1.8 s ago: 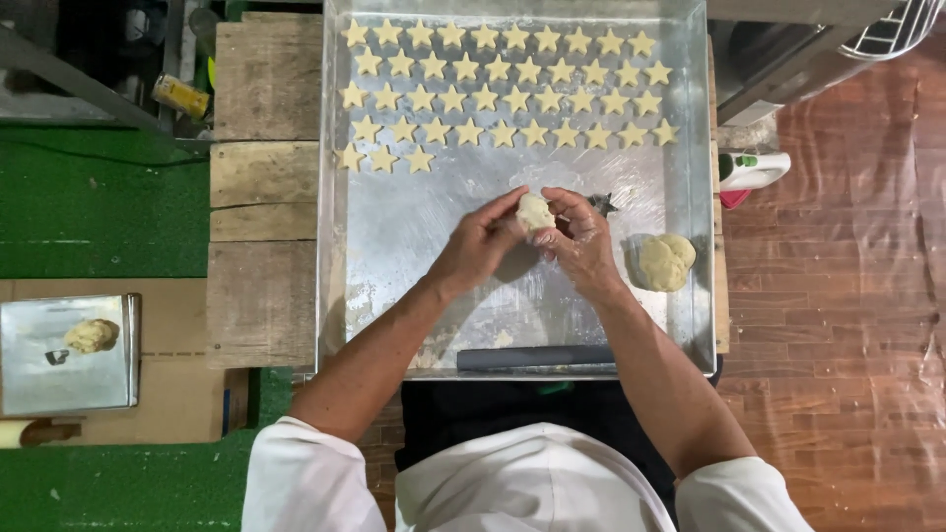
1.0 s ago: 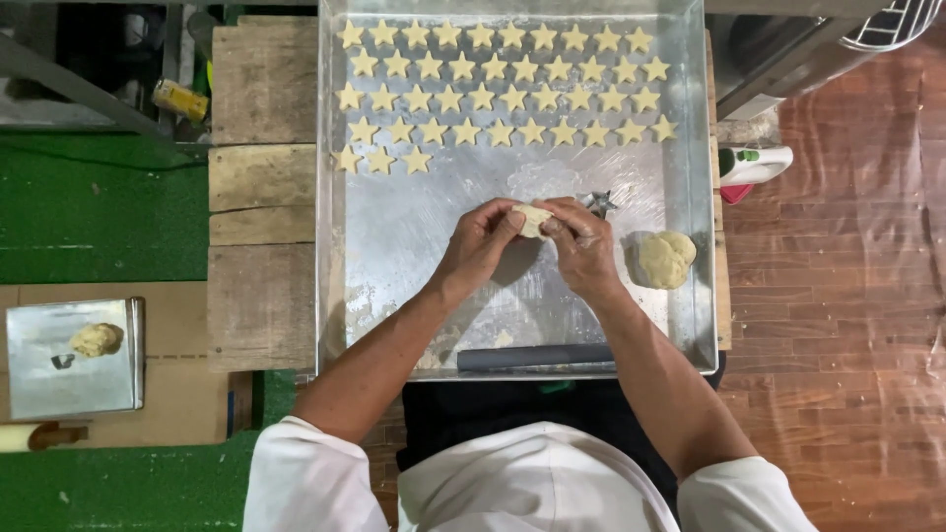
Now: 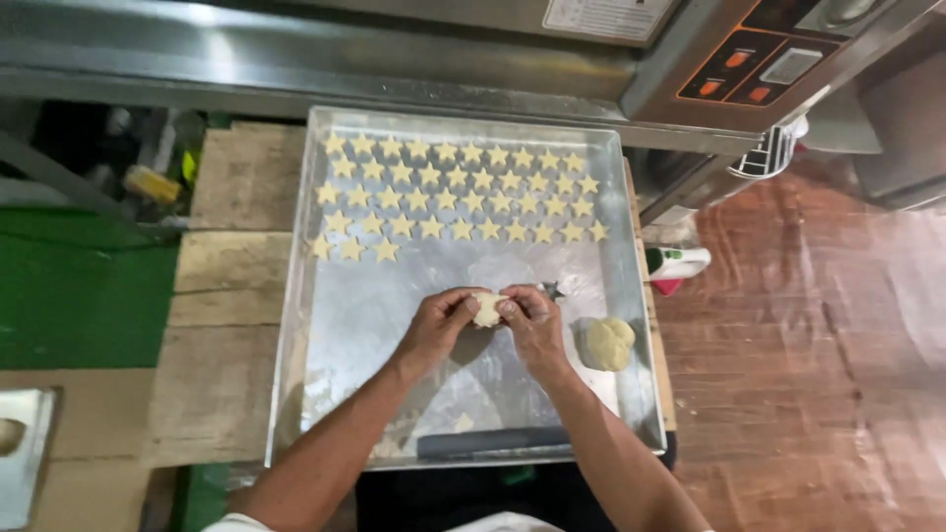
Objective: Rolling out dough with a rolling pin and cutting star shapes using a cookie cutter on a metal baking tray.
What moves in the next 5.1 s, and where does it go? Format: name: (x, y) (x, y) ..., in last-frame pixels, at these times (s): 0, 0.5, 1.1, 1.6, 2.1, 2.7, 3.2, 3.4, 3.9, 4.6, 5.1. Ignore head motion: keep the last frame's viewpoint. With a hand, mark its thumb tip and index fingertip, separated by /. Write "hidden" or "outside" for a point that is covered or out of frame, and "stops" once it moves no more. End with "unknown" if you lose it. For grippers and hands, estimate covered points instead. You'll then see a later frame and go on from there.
small piece of dough: (488, 307) (480, 306) (497, 301) (489, 287) (489, 302) (476, 310) (488, 295) (476, 283) (475, 283) (478, 286) (484, 313)
left hand: (480, 298)/(490, 295) (467, 294)/(463, 284) (473, 307)/(489, 288) (471, 294)/(475, 278) (483, 302)/(483, 285) (469, 286)/(476, 291) (485, 300)/(485, 294) (478, 296)/(470, 289) (477, 294)/(469, 285) (482, 304)/(469, 278) (485, 325)/(481, 304)
right hand: (499, 302)/(501, 293) (482, 320)/(488, 294) (495, 305)/(498, 304) (496, 296)/(497, 279) (506, 299)/(516, 289) (484, 312)/(478, 287) (501, 296)/(512, 273) (561, 351)/(516, 339) (620, 450)/(550, 425) (501, 319)/(494, 294) (494, 324)/(497, 302)

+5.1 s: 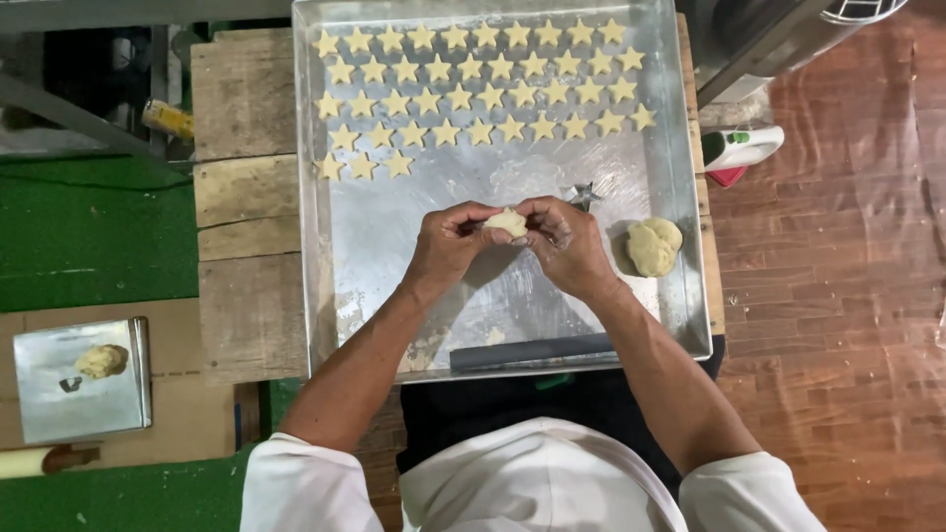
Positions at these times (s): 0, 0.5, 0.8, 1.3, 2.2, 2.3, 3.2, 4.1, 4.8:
left hand: (509, 235)/(503, 213) (498, 210)/(502, 197) (490, 205)/(490, 201) (508, 232)/(513, 208) (497, 205)/(504, 201) (490, 208)/(505, 202) (495, 201)/(502, 218) stops

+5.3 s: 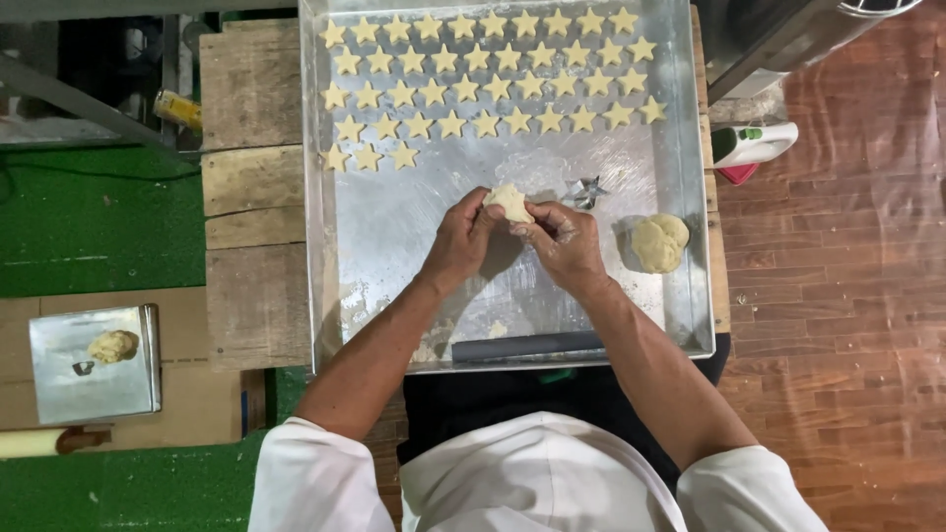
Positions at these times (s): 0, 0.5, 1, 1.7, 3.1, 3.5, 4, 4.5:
small piece of dough: (508, 202) (518, 210) (520, 211) (522, 194) (518, 210) (508, 222) (526, 218) (507, 231)
left hand: (499, 203)/(508, 213) (504, 201)/(511, 190) (511, 211)/(519, 207) (504, 202)/(510, 179) (505, 209)/(517, 194) (493, 201)/(502, 194) (507, 216)/(521, 196) (500, 196)/(507, 218)
right hand: (513, 225)/(525, 208) (507, 236)/(528, 196) (518, 229)/(532, 201) (573, 202)/(569, 175) (532, 218)/(534, 204) (520, 233)/(525, 205) (539, 225)/(546, 205) (503, 245)/(507, 199)

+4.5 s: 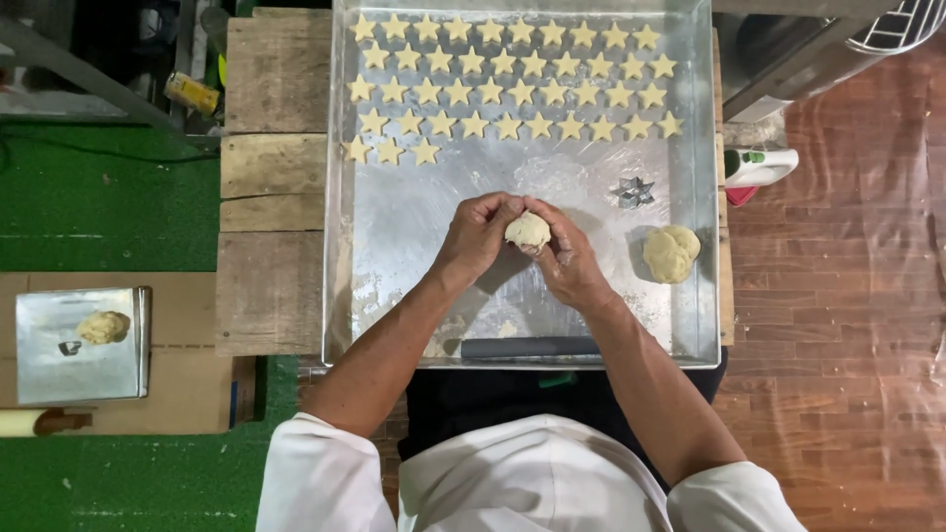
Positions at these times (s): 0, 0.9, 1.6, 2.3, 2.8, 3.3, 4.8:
small piece of dough: (528, 231) (536, 227) (537, 222) (538, 217) (530, 203) stops
left hand: (524, 196)/(528, 218) (527, 209)/(538, 209) (542, 219)/(547, 215) (534, 217)/(531, 206) (527, 210)/(522, 195) (534, 211)/(532, 195) (536, 216)/(533, 196)
right hand: (522, 244)/(529, 199) (549, 226)/(548, 197) (552, 220)/(551, 210) (533, 231)/(535, 219) (533, 219)/(548, 192) (538, 219)/(538, 212) (546, 217)/(552, 193)

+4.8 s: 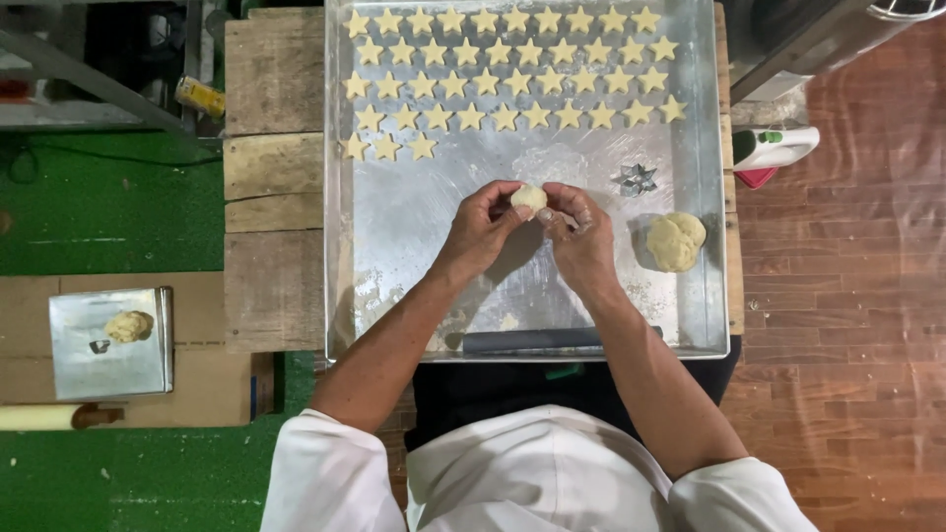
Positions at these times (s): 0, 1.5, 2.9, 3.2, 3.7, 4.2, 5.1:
small piece of dough: (528, 199) (522, 237) stops
gray pipe rolling pin: (562, 338) (548, 318) (520, 234) (519, 225) (522, 222) (530, 233) (528, 252)
left hand: (532, 208)/(530, 188) (509, 345)/(513, 311) (475, 218)/(463, 231) (477, 207)/(458, 236) (482, 209)/(467, 214) (519, 252)/(541, 222) (533, 267)/(522, 205)
right hand: (543, 209)/(549, 184) (591, 319)/(584, 308) (547, 197)/(543, 155) (548, 185)/(543, 144) (544, 176)/(546, 138) (551, 201)/(544, 157) (546, 224)/(550, 186)

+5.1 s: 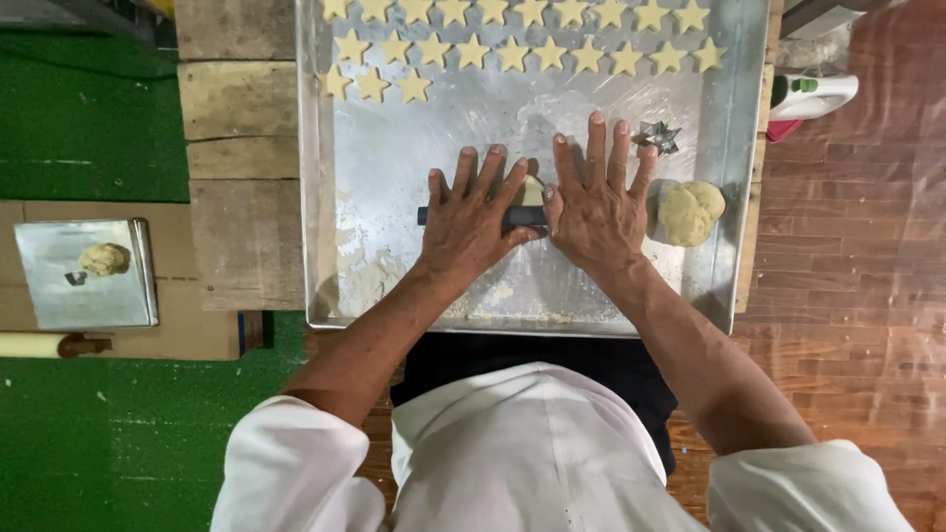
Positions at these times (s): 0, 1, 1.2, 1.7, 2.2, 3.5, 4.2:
gray pipe rolling pin: (528, 216) (526, 173) (527, 165) (527, 194) (531, 218) (527, 174) (526, 184)
left hand: (532, 232)/(525, 162) (480, 108)/(487, 61) (481, 94)/(486, 47) (494, 153)/(481, 102) (504, 200)/(490, 156) (481, 115)/(482, 57) (490, 141)/(480, 85)
right hand: (550, 186)/(558, 140) (562, 101)/(567, 44) (558, 76)/(573, 28) (553, 137)/(567, 86) (554, 188)/(564, 142) (565, 92)/(574, 36) (551, 120)/(568, 63)

